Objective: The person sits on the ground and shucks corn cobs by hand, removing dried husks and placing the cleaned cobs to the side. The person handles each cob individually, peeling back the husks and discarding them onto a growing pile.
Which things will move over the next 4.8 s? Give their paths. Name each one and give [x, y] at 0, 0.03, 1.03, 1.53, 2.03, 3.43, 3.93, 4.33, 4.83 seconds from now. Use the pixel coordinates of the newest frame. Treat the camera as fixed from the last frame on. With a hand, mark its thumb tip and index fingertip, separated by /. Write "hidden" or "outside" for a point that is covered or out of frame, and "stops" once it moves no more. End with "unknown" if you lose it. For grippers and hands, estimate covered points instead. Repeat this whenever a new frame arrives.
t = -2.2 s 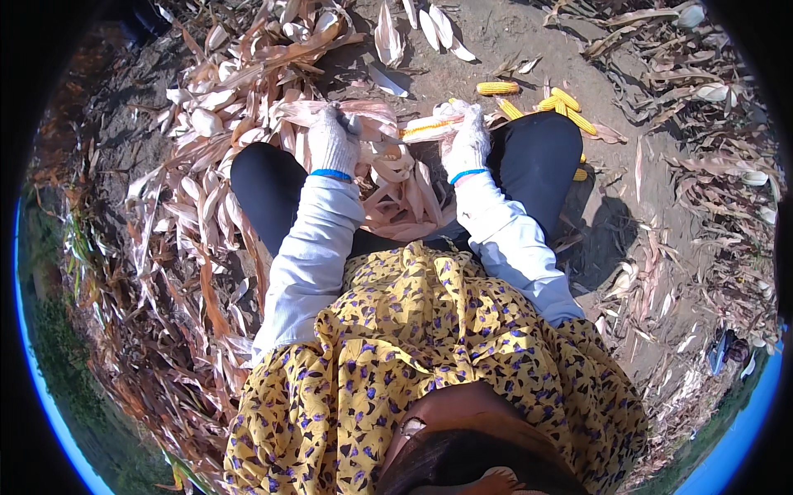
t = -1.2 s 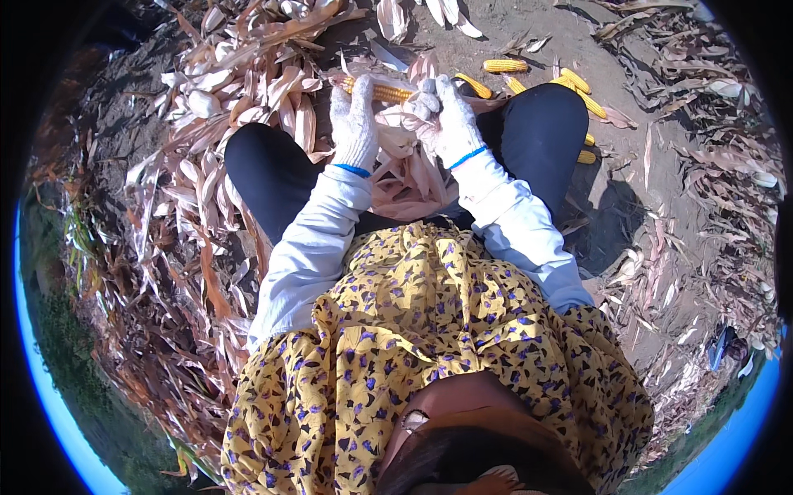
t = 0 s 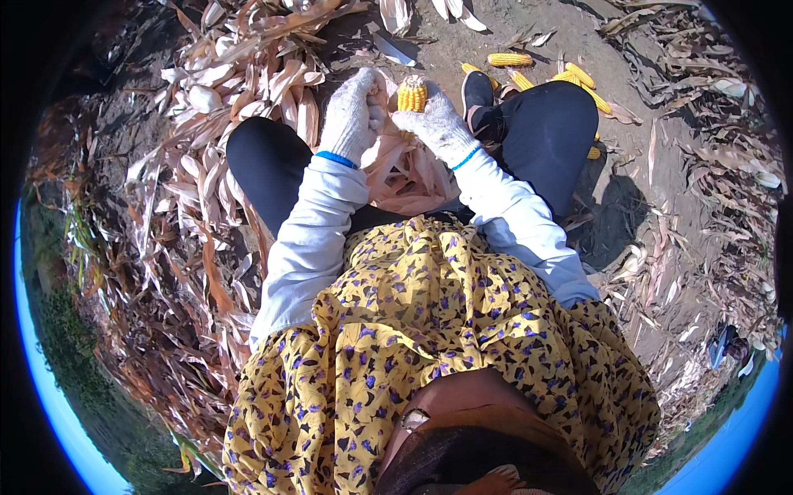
yellow corn cob: [411, 99] [415, 97] [405, 79] hidden hidden hidden hidden hidden hidden
bunch of peeled corn husks: [385, 130] [382, 130] [386, 140] [402, 194] stops
loose dried corn husk: [395, 15] [395, 15] [395, 15] [395, 15] [399, 4] [381, 150] [373, 121] stops
left hand: [368, 75]/[377, 87] [362, 76]/[371, 87] [421, 157]/[412, 145] [402, 84]/[392, 84] [400, 41]/[400, 51] [424, 168]/[423, 159] [406, 158]/[405, 152] [305, 131]/[302, 137] [327, 137]/[330, 145]
right hand: [395, 116]/[403, 88] [398, 110]/[402, 87] [397, 89]/[410, 66] [537, 98]/[541, 66] [524, 105]/[524, 86] [498, 109]/[488, 86] [457, 101]/[447, 78] [451, 110]/[441, 88] [440, 112]/[431, 90]

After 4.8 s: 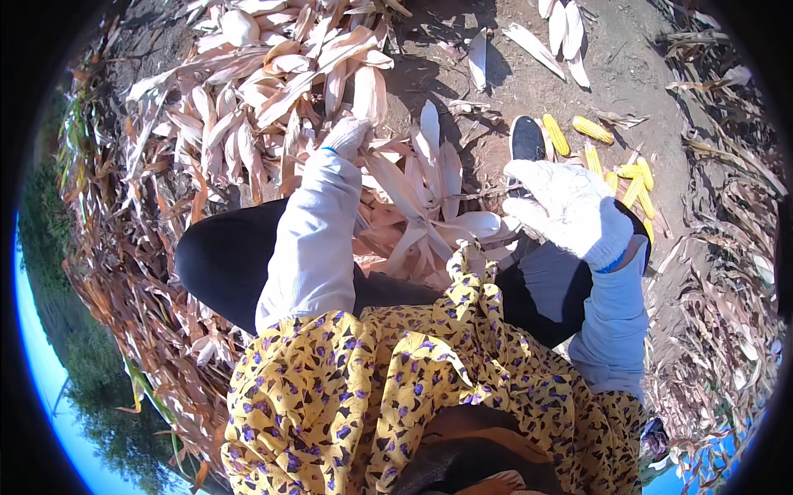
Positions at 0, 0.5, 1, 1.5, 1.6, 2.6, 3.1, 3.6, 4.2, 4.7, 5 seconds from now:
corn ear in pale husk: [368, 99] [451, 86] [410, 137] [407, 134] [410, 132] [491, 109] [427, 141] [419, 130] [407, 129] [428, 123] [461, 115]
left hand: [368, 120]/[368, 131] [411, 160]/[395, 127] [394, 103]/[385, 74] [366, 104]/[377, 101] [358, 104]/[373, 99] [421, 167]/[405, 155] [420, 108]/[417, 96] [394, 95]/[401, 89] [383, 93]/[378, 87] [400, 106]/[393, 92] [386, 96]/[396, 92]
right hand: [519, 205]/[521, 170] [441, 129]/[439, 111] [403, 167]/[402, 140] [405, 161]/[398, 147] [411, 161]/[403, 143] [527, 102]/[491, 88] [445, 125]/[434, 114] [441, 132]/[436, 125] [463, 119]/[457, 111] [432, 144]/[433, 118] [458, 114]/[453, 101]

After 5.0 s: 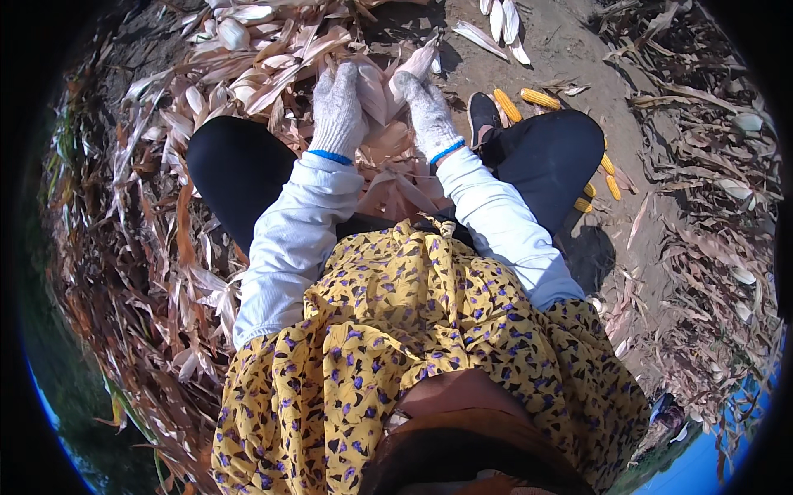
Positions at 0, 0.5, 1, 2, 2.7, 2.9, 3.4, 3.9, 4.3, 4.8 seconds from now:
corn ear in pale husk: [406, 82] [449, 72] [426, 80] [406, 85] [427, 92] [429, 90] [427, 81] [440, 78] [452, 60] [456, 70]
left hand: [345, 65]/[353, 64] [293, 85]/[297, 85] [419, 100]/[406, 70] [423, 73]/[407, 51] [431, 92]/[427, 71] [427, 89]/[425, 70] [387, 73]/[389, 66] [327, 57]/[327, 48] [391, 69]/[382, 62] [369, 69]/[379, 83]
right hand: [402, 75]/[400, 73] [484, 59]/[476, 58] [448, 64]/[430, 53] [408, 93]/[412, 79] [450, 66]/[441, 61] [454, 66]/[444, 62] [456, 61]/[452, 55] [449, 63]/[446, 62] [421, 74]/[439, 69] [439, 72]/[433, 74]

